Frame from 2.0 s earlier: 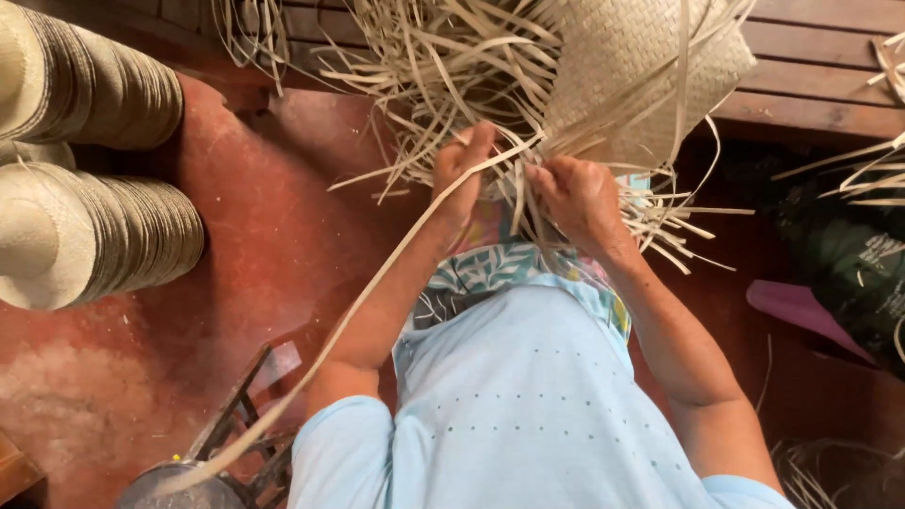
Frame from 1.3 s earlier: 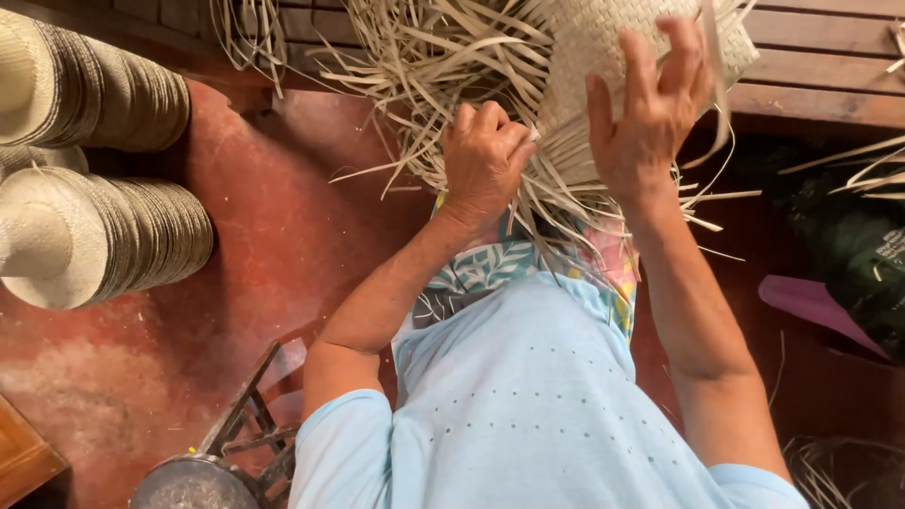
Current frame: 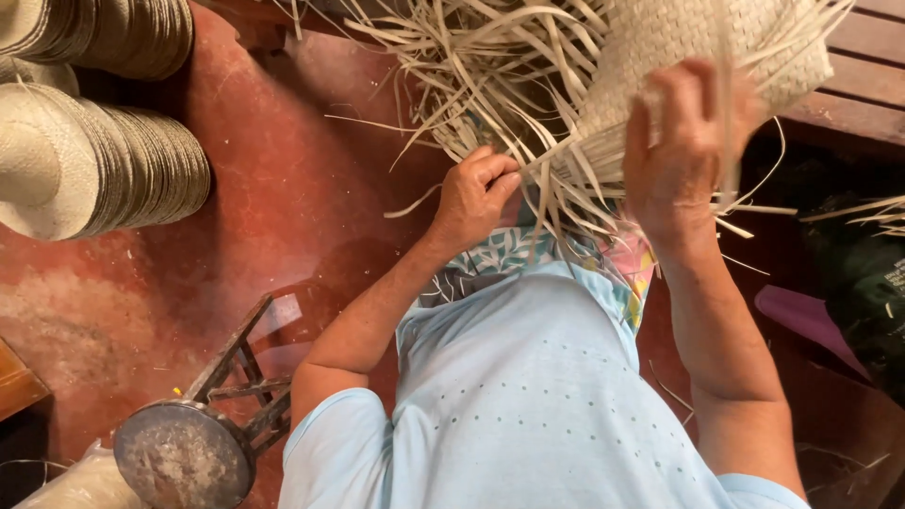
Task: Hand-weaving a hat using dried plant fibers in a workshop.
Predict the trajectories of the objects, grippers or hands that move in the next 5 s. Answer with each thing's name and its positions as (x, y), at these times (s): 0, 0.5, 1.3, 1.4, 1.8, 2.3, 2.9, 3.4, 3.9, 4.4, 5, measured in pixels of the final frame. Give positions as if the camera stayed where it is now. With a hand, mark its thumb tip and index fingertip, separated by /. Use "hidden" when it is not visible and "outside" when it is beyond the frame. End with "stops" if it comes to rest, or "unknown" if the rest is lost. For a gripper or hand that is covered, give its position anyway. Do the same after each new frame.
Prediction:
left hand: (517, 174)/(519, 179) (514, 193)/(515, 197) (518, 177)/(522, 175) (517, 179)/(522, 181) (525, 172)/(518, 171) (524, 169)/(522, 174) (525, 165)/(525, 174) (533, 162)/(533, 168) (535, 157)/(532, 167) (544, 167)/(542, 164) (536, 154)/(538, 143)
right hand: (641, 85)/(645, 80) (542, 186)/(567, 172) (512, 190)/(505, 190) (521, 168)/(514, 173) (537, 146)/(545, 149) (636, 96)/(641, 91) (524, 166)/(522, 153) (530, 197)/(528, 193) (568, 183)/(568, 181) (565, 161)/(550, 158) (548, 143)/(545, 141)

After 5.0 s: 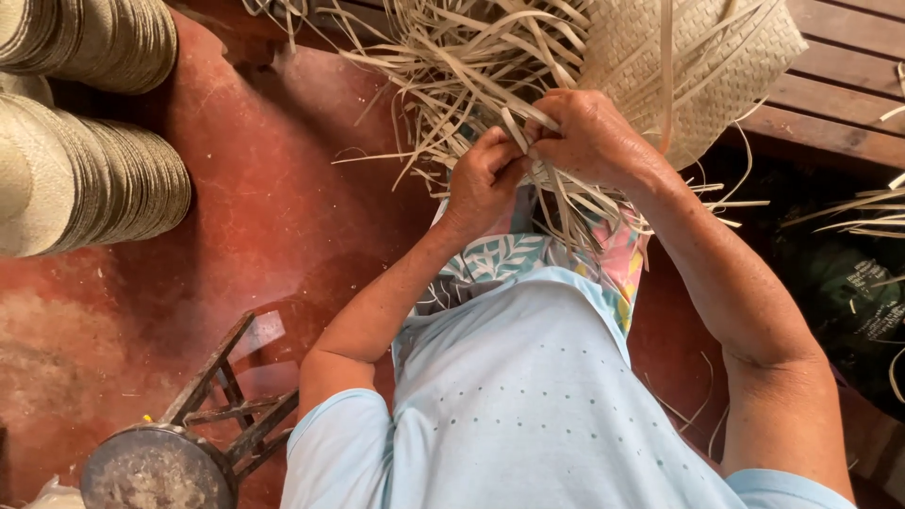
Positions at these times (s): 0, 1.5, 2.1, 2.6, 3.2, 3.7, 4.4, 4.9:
left hand: (532, 158)/(534, 148) (537, 151)/(514, 171) (555, 133)/(537, 164) (542, 155)/(538, 159) (543, 156)/(526, 170) (546, 161)/(545, 154) (543, 159)/(518, 182) (541, 149)/(533, 177)
right hand: (544, 148)/(541, 146) (592, 167)/(588, 171) (570, 177)/(580, 176) (563, 196)/(561, 204) (560, 140)/(537, 127) (553, 134)/(573, 147) (533, 136)/(548, 135) (560, 193)/(581, 202)

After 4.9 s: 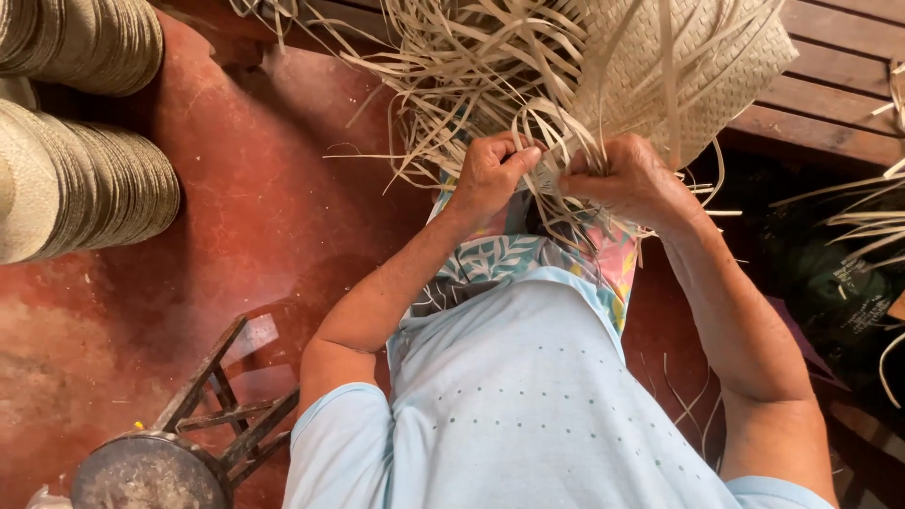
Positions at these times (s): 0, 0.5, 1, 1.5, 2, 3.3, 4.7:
left hand: (536, 150)/(529, 178) (547, 153)/(545, 166) (547, 149)/(537, 167) (561, 132)/(549, 141) (563, 147)/(550, 148) (562, 151)/(554, 156) (561, 151)/(539, 168)
right hand: (556, 194)/(577, 203) (554, 139)/(564, 150) (563, 169)/(592, 172) (530, 218)/(533, 207) (536, 220)/(531, 209) (570, 179)/(580, 171) (581, 136)/(561, 113)

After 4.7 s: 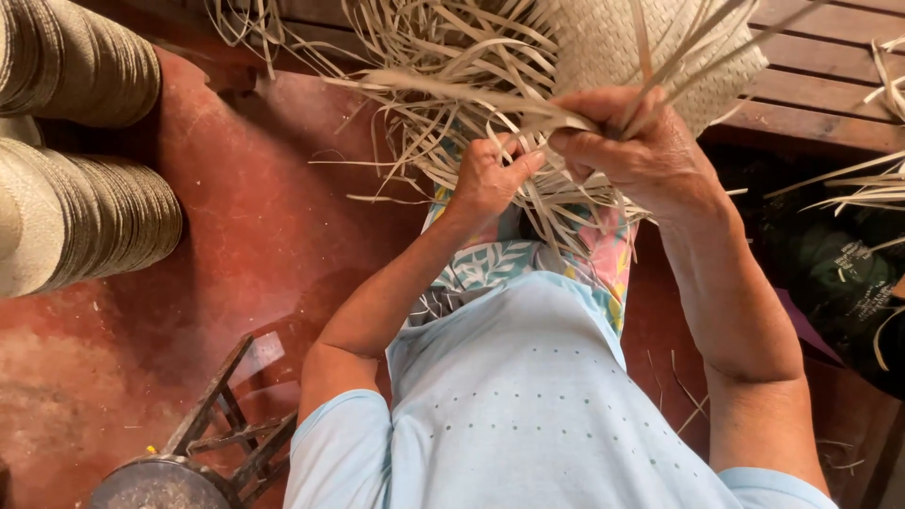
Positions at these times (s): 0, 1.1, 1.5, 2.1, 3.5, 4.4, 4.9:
left hand: (543, 156)/(523, 174) (542, 144)/(515, 163) (549, 147)/(522, 169) (551, 147)/(516, 169) (536, 149)/(543, 161) (544, 143)/(530, 125) (545, 148)/(534, 137)
right hand: (554, 142)/(534, 121) (622, 195)/(630, 174) (630, 300)/(645, 265) (545, 220)/(583, 201) (548, 215)/(557, 220) (539, 141)/(536, 132) (546, 155)/(534, 125)

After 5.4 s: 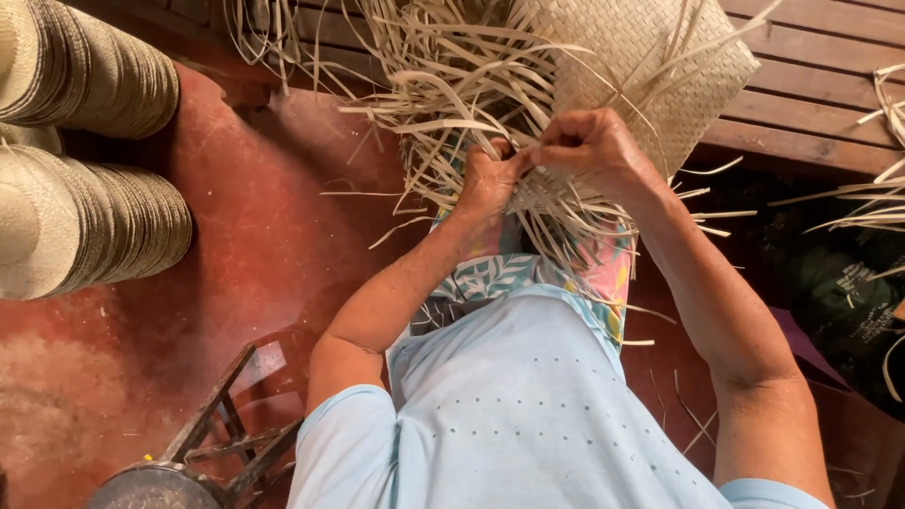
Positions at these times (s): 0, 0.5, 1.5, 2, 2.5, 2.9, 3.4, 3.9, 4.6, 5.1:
partly woven straw hat with loose fibers: (604, 82) (608, 94) (602, 86) (606, 96) (593, 98) stops
left hand: (542, 146)/(523, 168) (529, 155)/(530, 150) (552, 142)/(525, 144) (517, 183)/(502, 188) (499, 197)/(495, 191) (501, 192)/(503, 188) (504, 190)/(509, 186) (511, 189)/(508, 180) (505, 190)/(504, 192) (507, 183)/(510, 185)
right hand: (532, 164)/(540, 161) (411, 462)/(384, 458) (541, 189)/(554, 188) (548, 182)/(557, 184) (548, 187)/(558, 185) (515, 197)/(534, 185) (503, 173)/(504, 181) (528, 177)/(544, 177) (517, 173)/(511, 177) (503, 178)/(508, 173)

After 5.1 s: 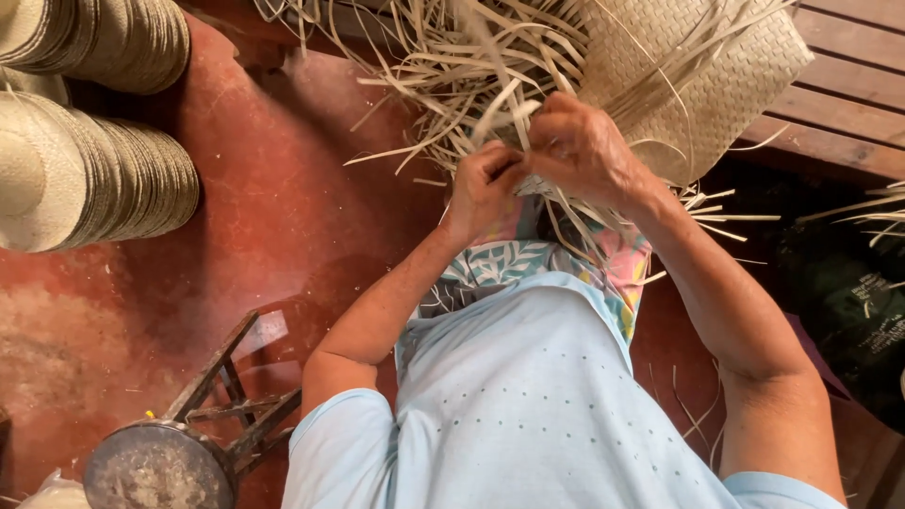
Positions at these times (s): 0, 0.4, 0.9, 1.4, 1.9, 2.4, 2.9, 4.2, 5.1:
left hand: (530, 165)/(532, 168) (530, 159)/(525, 176) (540, 160)/(538, 167) (542, 158)/(542, 163) (533, 165)/(534, 177) (533, 168)/(523, 185) (548, 159)/(531, 183) (561, 169)/(539, 181) (549, 167)/(525, 183)
right hand: (526, 159)/(531, 155) (529, 187)/(534, 180) (560, 184)/(554, 167) (548, 181)/(541, 174) (537, 147)/(541, 145) (506, 145)/(545, 160) (560, 196)/(556, 169) (561, 140)/(543, 143) (559, 135)/(560, 142)

